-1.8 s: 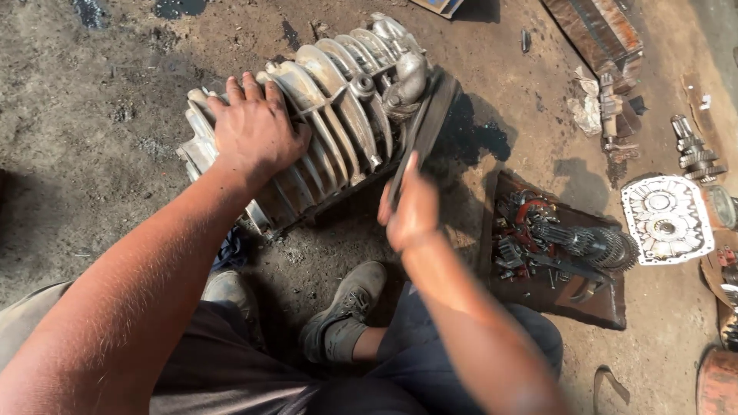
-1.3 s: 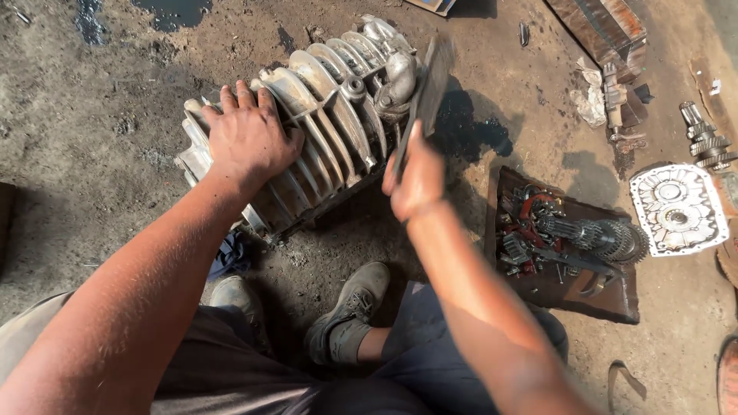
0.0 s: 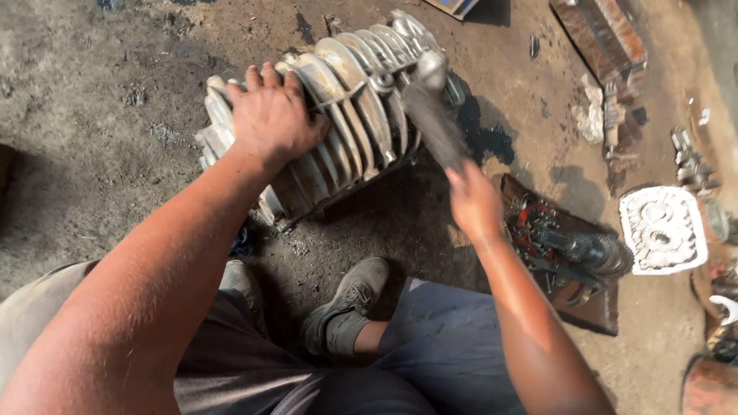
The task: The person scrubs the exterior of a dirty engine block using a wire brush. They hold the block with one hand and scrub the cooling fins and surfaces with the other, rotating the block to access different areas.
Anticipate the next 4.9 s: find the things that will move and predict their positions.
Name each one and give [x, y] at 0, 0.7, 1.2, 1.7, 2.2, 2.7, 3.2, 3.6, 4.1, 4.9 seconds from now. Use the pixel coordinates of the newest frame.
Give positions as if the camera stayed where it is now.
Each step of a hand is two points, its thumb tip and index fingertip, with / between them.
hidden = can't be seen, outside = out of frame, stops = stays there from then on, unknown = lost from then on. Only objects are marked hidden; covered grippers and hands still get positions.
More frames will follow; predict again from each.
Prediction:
wire brush: [436, 129] [470, 110] [450, 107] [457, 101] [393, 135] [402, 104] [497, 96] [467, 92] [506, 100] [468, 88]
right hand: [452, 174]/[465, 162] [483, 164]/[499, 130] [444, 166]/[455, 160] [440, 149]/[447, 151] [396, 167]/[394, 173] [402, 134]/[387, 147] [499, 132]/[492, 130] [488, 87]/[504, 106] [526, 98]/[532, 126] [492, 84]/[507, 103]

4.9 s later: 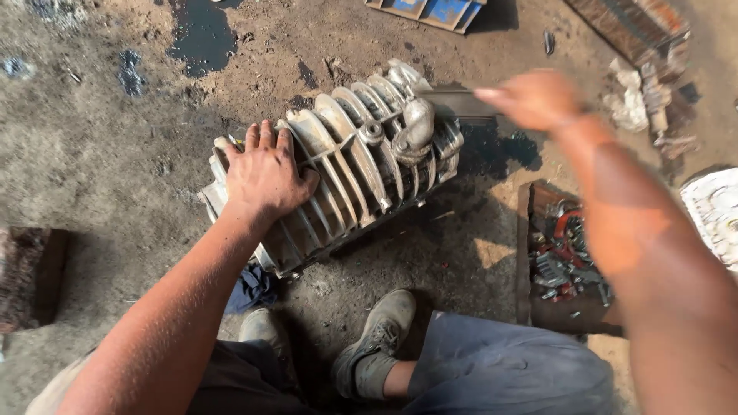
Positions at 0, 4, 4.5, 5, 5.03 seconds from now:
wire brush: [461, 103] hidden hidden [493, 74] [491, 77]
finned metal engine block: [332, 165] [408, 199] [408, 199] [387, 168] [385, 168]
left hand: [314, 177]/[279, 126] outside/[542, 379] [569, 331]/[545, 298] [361, 170]/[314, 141] [360, 170]/[313, 141]

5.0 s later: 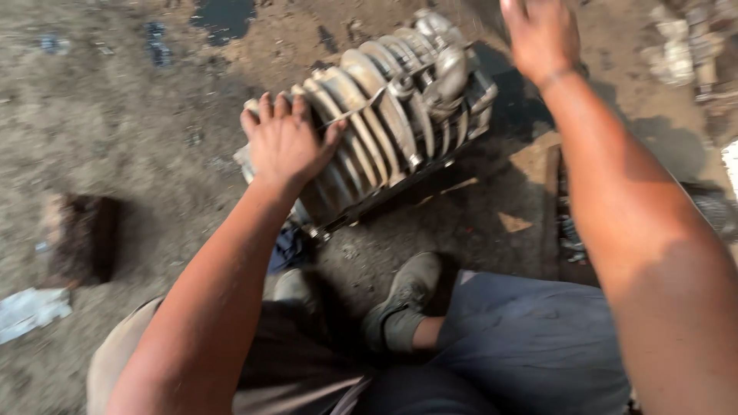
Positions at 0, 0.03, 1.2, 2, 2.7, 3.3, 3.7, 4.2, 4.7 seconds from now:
wire brush: [487, 14] [485, 19] [465, 63] [474, 172] [408, 92] [406, 191] [387, 150] [413, 196] [416, 207]
finned metal engine block: [369, 121] [367, 121] [367, 126] [355, 133] [354, 131] [363, 133] stops
left hand: [340, 123]/[292, 94] [339, 123]/[291, 94] [331, 128]/[289, 101] [335, 130]/[291, 99] [312, 119]/[291, 99] [287, 109]/[260, 98] [284, 116]/[265, 108] [271, 107]/[272, 109] [278, 121]/[271, 115]
right hand: [506, 2]/[521, 9] [515, 17]/[532, 32] [477, 97]/[480, 116] [473, 197]/[461, 214] [406, 104]/[401, 110] [411, 233]/[412, 236] [400, 175]/[410, 164] [423, 232]/[423, 238] [421, 245]/[418, 250]

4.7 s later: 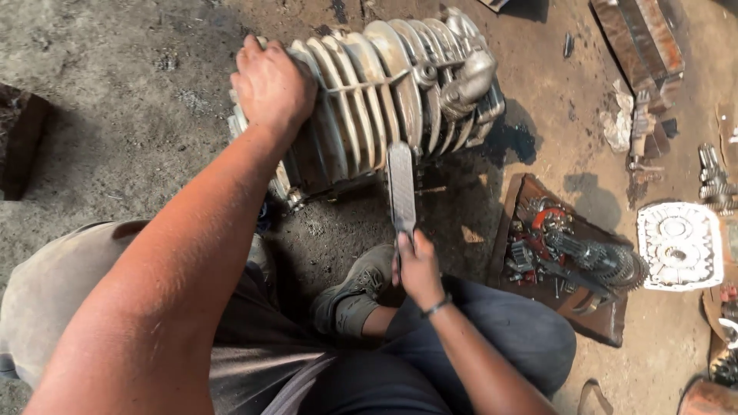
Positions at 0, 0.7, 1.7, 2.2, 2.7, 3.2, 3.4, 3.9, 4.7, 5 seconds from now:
wire brush: [401, 196] [393, 157] [402, 204] [398, 176] [377, 158] [391, 198] [364, 91] [369, 157] [343, 74] [376, 200]
finned metal engine block: [367, 104] [365, 101] [362, 100] [367, 99] [369, 101] [372, 94] [375, 98] [375, 103] [390, 96] [382, 103]
left hand: [284, 69]/[276, 60] [287, 68]/[275, 61] [283, 64]/[275, 53] [285, 62]/[272, 51] [280, 51]/[269, 50] [279, 58]/[268, 56] [281, 56]/[270, 50] [277, 52]/[270, 49] [270, 43]/[272, 42] [268, 44]/[269, 46]
right hand: [399, 233]/[393, 238] [394, 190]/[389, 208] [407, 234]/[400, 252] [400, 212]/[397, 234] [385, 194]/[384, 214] [389, 228]/[385, 248] [374, 134]/[373, 163] [377, 203]/[379, 223] [361, 130]/[371, 148] [384, 242]/[382, 252]

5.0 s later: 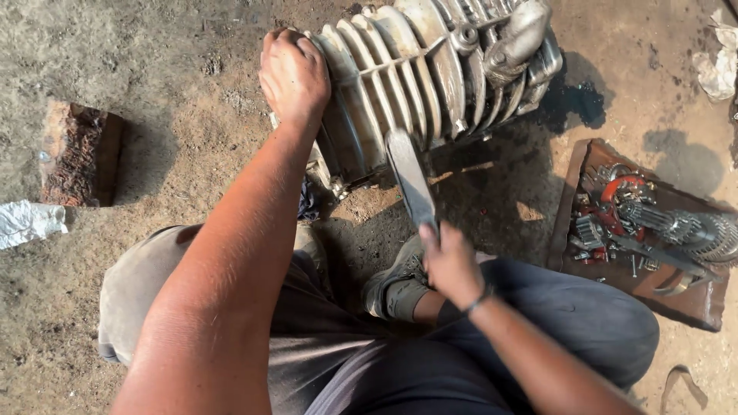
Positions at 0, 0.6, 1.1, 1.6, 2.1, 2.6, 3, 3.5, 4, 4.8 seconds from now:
wire brush: [412, 187] [421, 206] [361, 138] [385, 191] [388, 202] [382, 188] [357, 170] [326, 72] [289, 39] [317, 80]
finned metal engine block: [413, 86] [408, 86] [402, 89] [394, 84] [397, 86] [402, 87] [407, 87] [415, 93] [406, 91] [406, 92]
left hand: [297, 41]/[298, 42] [294, 42]/[290, 44] [286, 44]/[285, 44] [287, 41]/[281, 40] [286, 45]/[288, 49] [280, 40]/[277, 36] [277, 59]/[280, 79] [285, 69]/[282, 83] [286, 72]/[293, 80] [292, 72]/[295, 88]
right hand: [422, 228]/[421, 238] [432, 243]/[433, 257] [378, 185]/[385, 182] [395, 240]/[394, 242] [391, 244]/[390, 245] [390, 234]/[391, 238] [371, 227]/[385, 214] [367, 119]/[361, 75] [332, 68]/[336, 60] [354, 130]/[359, 115]

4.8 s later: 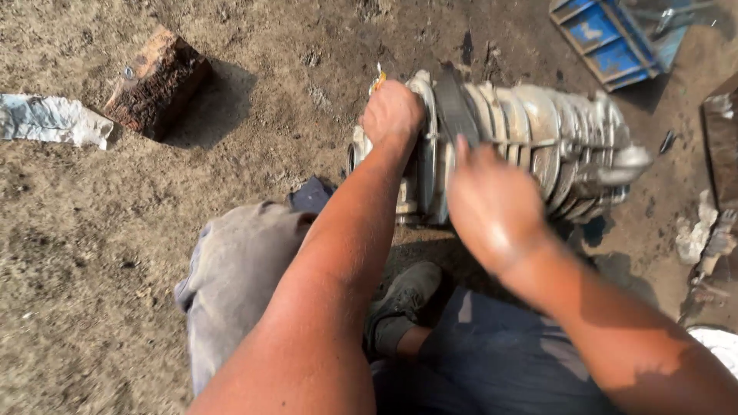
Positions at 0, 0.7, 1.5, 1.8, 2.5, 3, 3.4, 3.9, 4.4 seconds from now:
wire brush: [455, 113] [520, 137] [527, 165] [533, 178] [523, 98] [518, 143] [510, 156] [545, 128] [496, 98]
finned metal engine block: [498, 150] [496, 176] [494, 161] [508, 173] [527, 149] [519, 158] [514, 158] [521, 161] [513, 151]
left hand: [407, 87]/[397, 100] [407, 90]/[389, 97] [407, 93]/[384, 106] [408, 108]/[394, 95] [413, 89]/[404, 84] [405, 100]/[402, 94] [408, 100]/[402, 99] [415, 93]/[406, 88] [416, 81]/[405, 73]
right hand: [469, 171]/[475, 158] [533, 187]/[546, 152] [521, 174]/[531, 163] [524, 212]/[528, 225] [544, 165]/[528, 187] [485, 219]/[479, 238] [486, 189]/[472, 202] [548, 170]/[526, 175] [540, 127]/[519, 150]

